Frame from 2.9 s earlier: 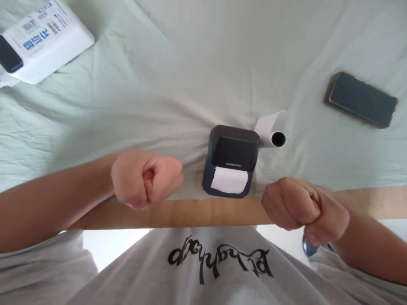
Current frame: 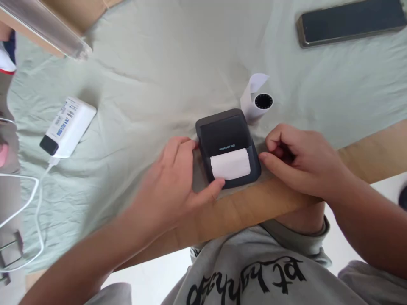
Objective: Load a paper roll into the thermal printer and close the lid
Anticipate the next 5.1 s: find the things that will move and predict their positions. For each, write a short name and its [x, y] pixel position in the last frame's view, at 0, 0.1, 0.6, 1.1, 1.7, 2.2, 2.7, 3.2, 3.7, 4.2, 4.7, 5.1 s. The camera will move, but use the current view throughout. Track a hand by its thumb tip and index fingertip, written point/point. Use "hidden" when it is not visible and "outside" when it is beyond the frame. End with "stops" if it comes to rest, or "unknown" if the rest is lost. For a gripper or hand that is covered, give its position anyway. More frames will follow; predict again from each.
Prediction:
dark thermal printer with hinged lid: [228, 148] [228, 149] [228, 150] [227, 149] [226, 146] [225, 145] [223, 141] stops
thin paper roll with wide black core: [256, 103] [256, 103] [256, 103] [256, 103] [256, 103] [256, 103] [256, 103] [256, 103] [258, 122] [257, 119] [260, 116] [250, 113]
white paper roll with narrow core: [230, 164] [230, 164] [230, 164] [230, 164] [230, 164] [228, 138] [253, 107] [280, 74] stops
left hand: [211, 174]/[199, 155] [224, 184]/[205, 144] [231, 190]/[202, 135] [225, 193]/[201, 134] [219, 191]/[202, 136] [220, 192]/[203, 137] [219, 191]/[201, 134] [214, 190]/[196, 135] [217, 192]/[197, 132] stops
right hand: [260, 156]/[274, 157] [260, 156]/[268, 158] [258, 157]/[264, 151] [249, 147]/[270, 140] [228, 118]/[238, 120] [230, 142]/[239, 122] unknown

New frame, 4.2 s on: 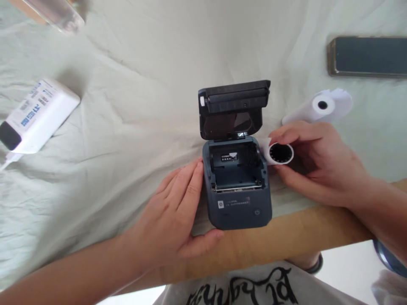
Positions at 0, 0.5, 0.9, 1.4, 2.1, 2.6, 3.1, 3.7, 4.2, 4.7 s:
dark thermal printer with hinged lid: [237, 172] [237, 172] [237, 174] [236, 176] [236, 172] [237, 182] [239, 183] [236, 182] [237, 184] [238, 186]
thin paper roll with wide black core: [276, 152] [280, 149] [287, 166] [231, 163] [238, 177] [242, 207] stops
left hand: [219, 229]/[208, 160] [220, 229]/[208, 159] [219, 230]/[206, 160] [218, 228]/[206, 160] [215, 220]/[231, 207] [215, 227]/[224, 190] [219, 227]/[209, 163] [216, 219]/[205, 161] [218, 215]/[212, 163] [220, 217]/[212, 171]
right hand: [269, 163]/[269, 152] [270, 160]/[268, 147] [288, 167]/[247, 149] [242, 164]/[247, 167] [244, 192]/[250, 145] [238, 175]/[231, 146] [253, 156]/[247, 146] [249, 164]/[234, 143] [248, 183]/[235, 138] [248, 190]/[233, 143]

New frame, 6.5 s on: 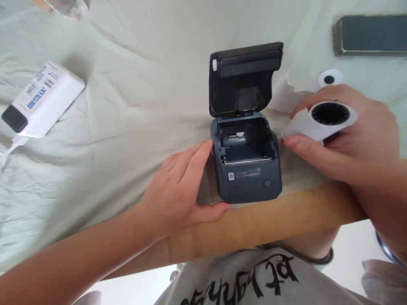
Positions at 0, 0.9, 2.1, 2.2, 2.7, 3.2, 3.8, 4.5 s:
white paper roll with narrow core: [321, 82] [325, 86] [329, 89] [328, 89] [332, 93] [299, 114] [239, 154] [255, 177]
left hand: [227, 197]/[218, 140] [231, 201]/[222, 143] [221, 201]/[217, 142] [220, 201]/[218, 142] [221, 200]/[215, 142] [227, 207]/[218, 142] [227, 213]/[240, 161] [222, 208]/[230, 186]

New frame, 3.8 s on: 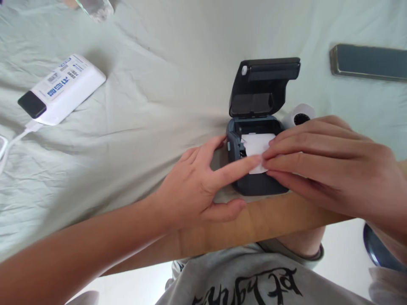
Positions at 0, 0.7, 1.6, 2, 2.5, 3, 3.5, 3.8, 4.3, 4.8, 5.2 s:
dark thermal printer with hinged lid: [256, 146] [258, 155] [257, 155] [257, 155] [259, 155] [260, 156] [260, 155] [263, 149] [259, 146] stops
white paper roll with narrow core: [258, 148] [265, 174] [268, 169] [268, 169] [268, 169] [268, 169] [268, 169] [268, 169] [257, 144] outside [361, 111]
left hand: [242, 204]/[256, 155] [230, 204]/[240, 182] [231, 189]/[247, 138] [233, 198]/[236, 134] [235, 201]/[234, 135] [237, 201]/[235, 138] [237, 201]/[235, 138] [236, 199]/[236, 136] [235, 199]/[235, 135] [234, 197]/[234, 137] [231, 194]/[239, 132]

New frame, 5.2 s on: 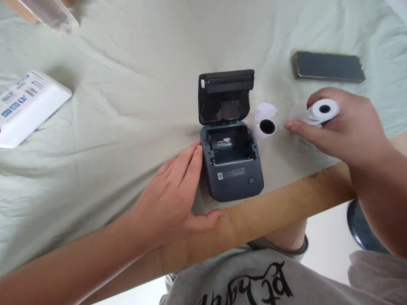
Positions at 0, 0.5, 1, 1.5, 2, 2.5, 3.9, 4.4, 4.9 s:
dark thermal printer with hinged lid: [231, 152] [232, 152] [231, 152] [232, 152] [232, 152] [232, 152] [231, 152] [233, 156] [233, 160]
thin paper roll with wide black core: [263, 124] [263, 124] [264, 133] [267, 134] [272, 128] [233, 133] [232, 154] [237, 159] [239, 166]
white paper roll with narrow core: [317, 114] [312, 114] [308, 115] stops
left hand: [212, 201]/[210, 142] [211, 203]/[207, 145] [210, 203]/[209, 144] [211, 201]/[205, 147] [212, 203]/[206, 146] [212, 204]/[204, 148] [213, 203]/[229, 166] [209, 199]/[231, 182] [207, 195]/[220, 154]
right hand: [278, 128]/[299, 119] [267, 142]/[269, 114] [258, 147]/[247, 132] [258, 144]/[251, 126] [264, 144]/[248, 129] [244, 135]/[234, 134] [240, 187]/[241, 175] [278, 119]/[259, 101] [235, 152]/[223, 126]

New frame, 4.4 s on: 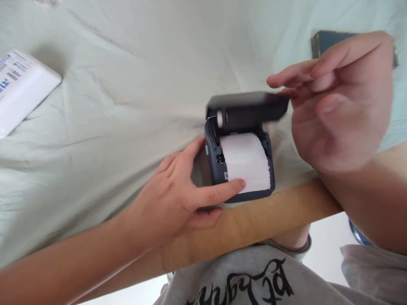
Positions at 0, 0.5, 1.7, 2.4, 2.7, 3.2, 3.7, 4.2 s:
dark thermal printer with hinged lid: [241, 152] [241, 157] [239, 158] [239, 155] [238, 153] [239, 148] [238, 141] [240, 143]
thin paper roll with wide black core: [244, 155] [246, 163] stops
left hand: [212, 197]/[238, 180] [210, 193]/[227, 150] [221, 198]/[213, 136] [212, 196]/[214, 139] [216, 200]/[215, 138] [220, 199]/[209, 138] [216, 196]/[209, 132] [215, 195]/[207, 133]
right hand: [306, 109]/[277, 87] [245, 148]/[231, 119] [257, 144]/[238, 113] [258, 145]/[239, 115] [257, 144]/[238, 115] [260, 145]/[236, 110] [259, 142]/[235, 108] [258, 142]/[237, 108]

